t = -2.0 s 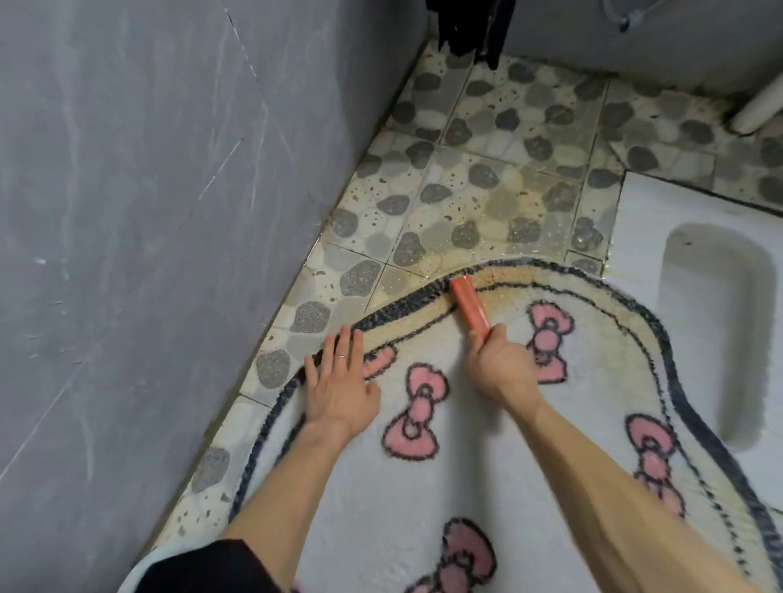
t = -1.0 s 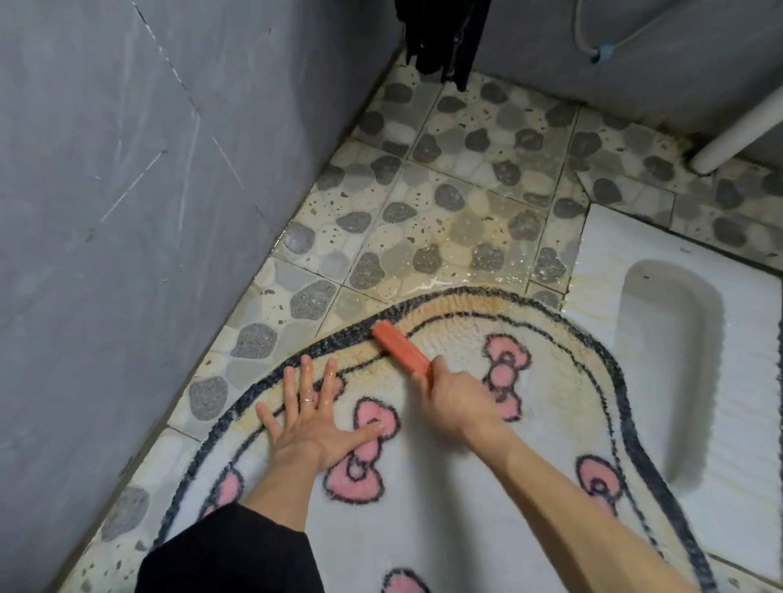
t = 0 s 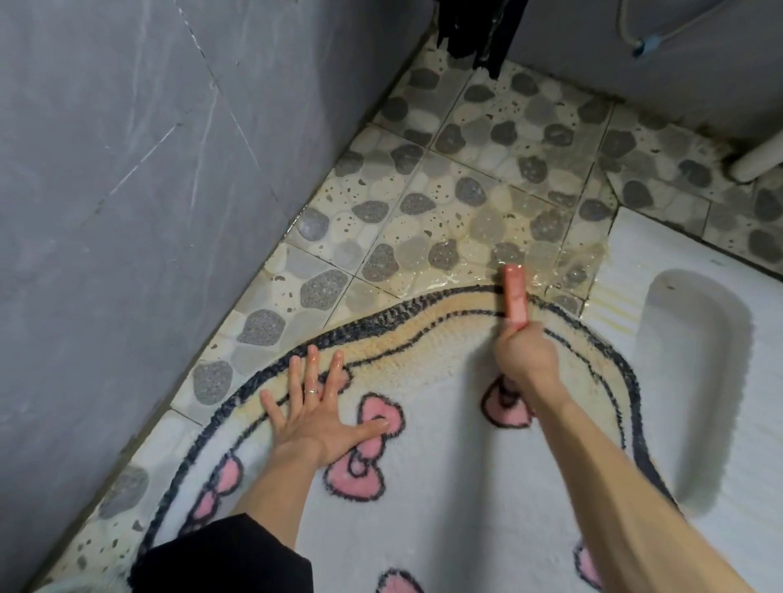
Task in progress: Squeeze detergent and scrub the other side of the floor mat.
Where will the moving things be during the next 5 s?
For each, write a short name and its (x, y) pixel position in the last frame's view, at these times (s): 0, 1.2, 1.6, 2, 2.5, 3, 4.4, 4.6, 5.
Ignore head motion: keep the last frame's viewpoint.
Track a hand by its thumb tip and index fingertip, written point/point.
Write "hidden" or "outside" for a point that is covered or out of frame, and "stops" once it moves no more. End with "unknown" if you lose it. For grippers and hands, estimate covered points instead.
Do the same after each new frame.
orange scrub brush: (517, 312) (512, 314) (522, 304) (465, 323) (461, 352) (345, 391) (260, 457) (410, 357) (383, 345)
left hand: (393, 426)/(335, 351) (387, 429)/(334, 353) (385, 435)/(334, 354) (380, 430)/(337, 356) (247, 463)/(226, 407) (249, 458)/(227, 405) (212, 449)/(198, 405) stops
right hand: (513, 319)/(524, 337) (503, 316)/(521, 335) (510, 305)/(529, 327) (461, 330)/(481, 343) (447, 367)/(467, 377) (336, 403)/(351, 416) (262, 469)/(291, 470) (403, 367)/(424, 380) (379, 352)/(404, 359)

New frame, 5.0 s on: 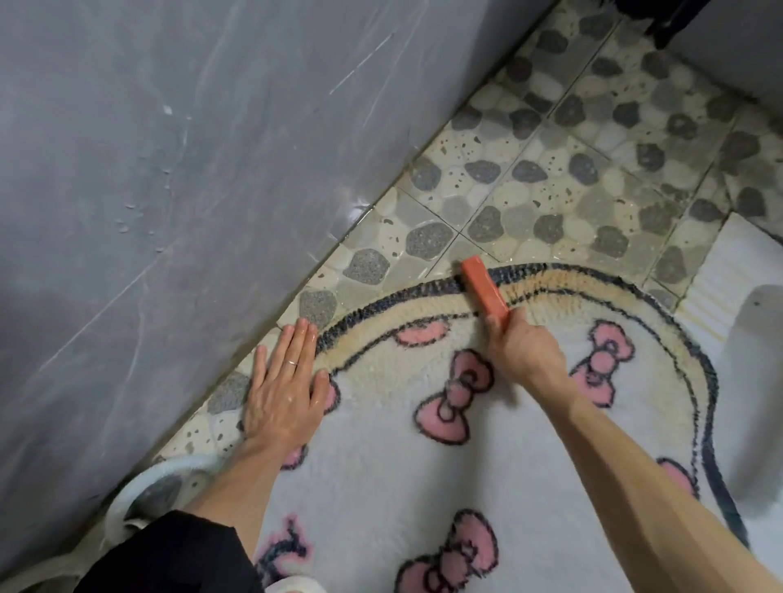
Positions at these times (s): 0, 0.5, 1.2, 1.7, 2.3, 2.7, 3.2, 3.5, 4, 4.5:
orange scrub brush: (492, 303) (498, 292) (529, 317) (594, 300) (525, 334) (543, 326) (552, 312) (511, 306) (530, 315) (637, 301)
left hand: (317, 369)/(305, 326) (321, 367)/(306, 326) (457, 343)/(445, 288) (488, 356)/(449, 294) (495, 355)/(451, 296) (496, 354)/(451, 295) (495, 354)/(451, 295) (489, 352)/(448, 294) stops
right hand: (490, 309)/(508, 321) (495, 302)/(514, 313) (526, 328)/(541, 342) (598, 304)/(607, 323) (530, 345)/(536, 355) (546, 336)/(552, 347) (565, 314)/(569, 331) (512, 315)/(516, 330) (535, 320)/(545, 336) (632, 301)/(635, 322)

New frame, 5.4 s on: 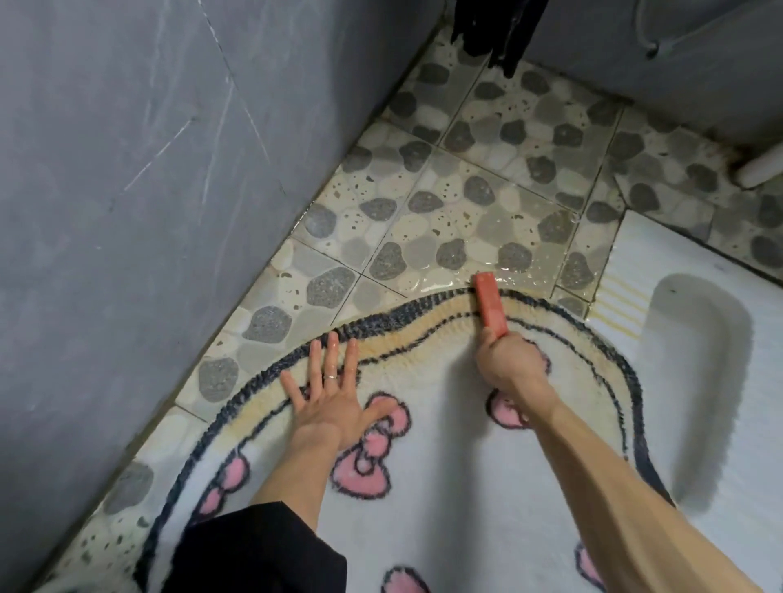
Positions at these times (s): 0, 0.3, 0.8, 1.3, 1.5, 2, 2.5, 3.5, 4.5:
orange scrub brush: (494, 320) (500, 322) (479, 335) (446, 356) (583, 344) (610, 377) (550, 355) (508, 343) (233, 481)
left hand: (394, 398)/(348, 339) (395, 402)/(351, 343) (393, 400)/(349, 343) (395, 403)/(351, 342) (399, 406)/(354, 344) (398, 403)/(365, 339) (371, 408)/(355, 354) (340, 427)/(299, 354) (161, 551)/(144, 521)
right hand: (484, 325)/(502, 346) (499, 328)/(517, 347) (467, 342)/(480, 368) (447, 368)/(463, 381) (579, 347)/(590, 375) (609, 384)/(611, 411) (557, 361)/(579, 366) (500, 351)/(523, 363) (244, 490)/(270, 471)

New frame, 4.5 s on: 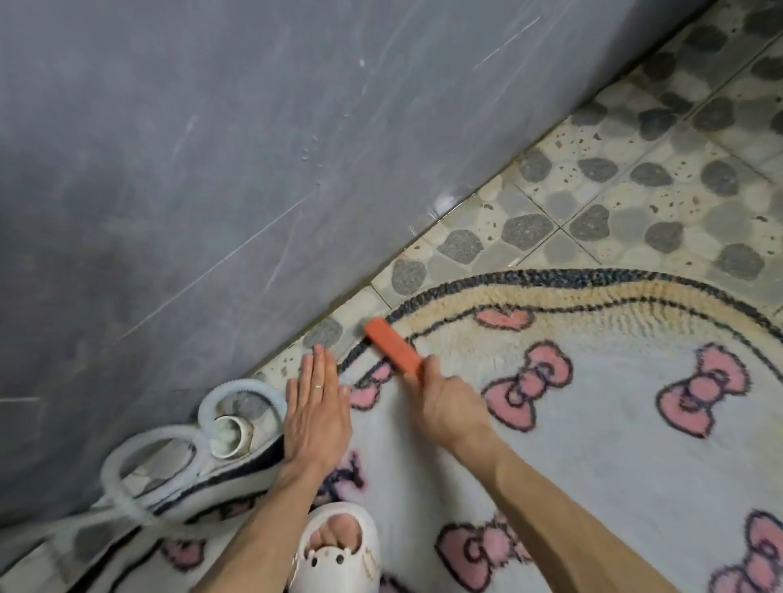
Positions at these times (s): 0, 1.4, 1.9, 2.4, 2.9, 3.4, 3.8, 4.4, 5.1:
orange scrub brush: (407, 359) (581, 339) (668, 318) (720, 327) (738, 348) (571, 328) (617, 330) (534, 315) (545, 321)
left hand: (338, 389)/(324, 364) (543, 374)/(496, 282) (557, 389)/(500, 280) (555, 389)/(501, 280) (554, 389)/(501, 281) (548, 390)/(498, 281) (545, 390)/(500, 282) (434, 340)/(407, 284) (434, 339)/(406, 283)
right hand: (420, 369)/(434, 366) (589, 352)/(602, 366) (670, 325)/(678, 344) (723, 330)/(724, 358) (731, 352)/(735, 374) (570, 339)/(574, 357) (609, 333)/(614, 357) (542, 327)/(558, 341) (542, 324)/(556, 350)

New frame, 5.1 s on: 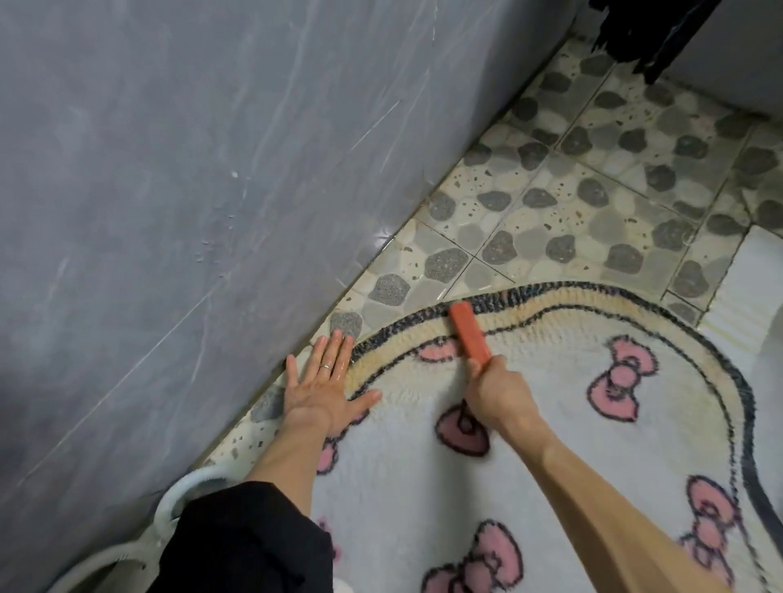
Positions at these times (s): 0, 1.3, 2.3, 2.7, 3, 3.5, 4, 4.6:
orange scrub brush: (476, 347) (661, 340) (606, 331) (646, 331) (673, 331) (536, 323) (463, 338) (653, 357)
left hand: (379, 387)/(343, 337) (497, 399)/(467, 332) (498, 399)/(467, 331) (496, 401)/(466, 332) (493, 401)/(464, 331) (336, 429)/(324, 394) (304, 472)/(293, 436) (404, 413)/(414, 376)
right hand: (472, 352)/(493, 371) (654, 344)/(663, 365) (600, 329)/(599, 353) (631, 325)/(625, 329) (652, 332)/(663, 336) (533, 332)/(552, 351) (451, 350)/(465, 363) (632, 358)/(634, 388)

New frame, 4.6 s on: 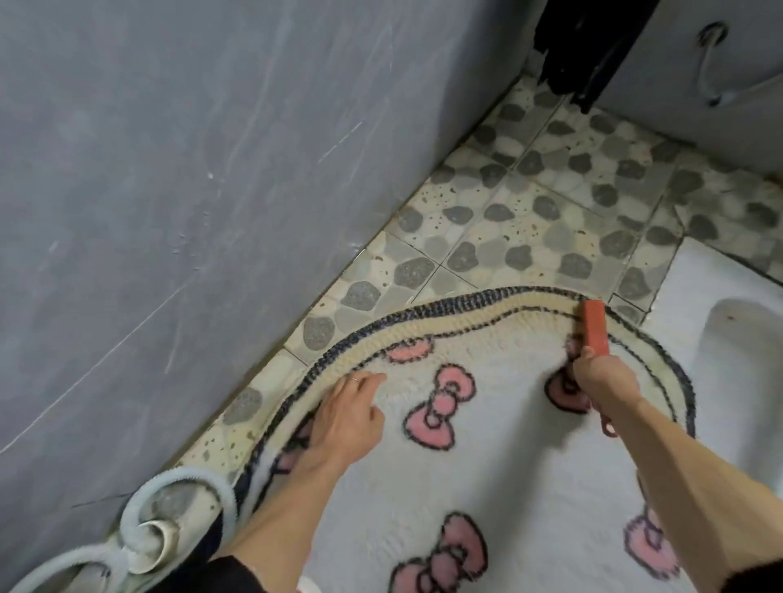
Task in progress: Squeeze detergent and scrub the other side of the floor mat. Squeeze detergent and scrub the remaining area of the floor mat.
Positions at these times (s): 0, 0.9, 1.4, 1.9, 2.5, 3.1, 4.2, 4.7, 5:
orange scrub brush: (598, 350) hidden hidden hidden outside outside outside hidden hidden

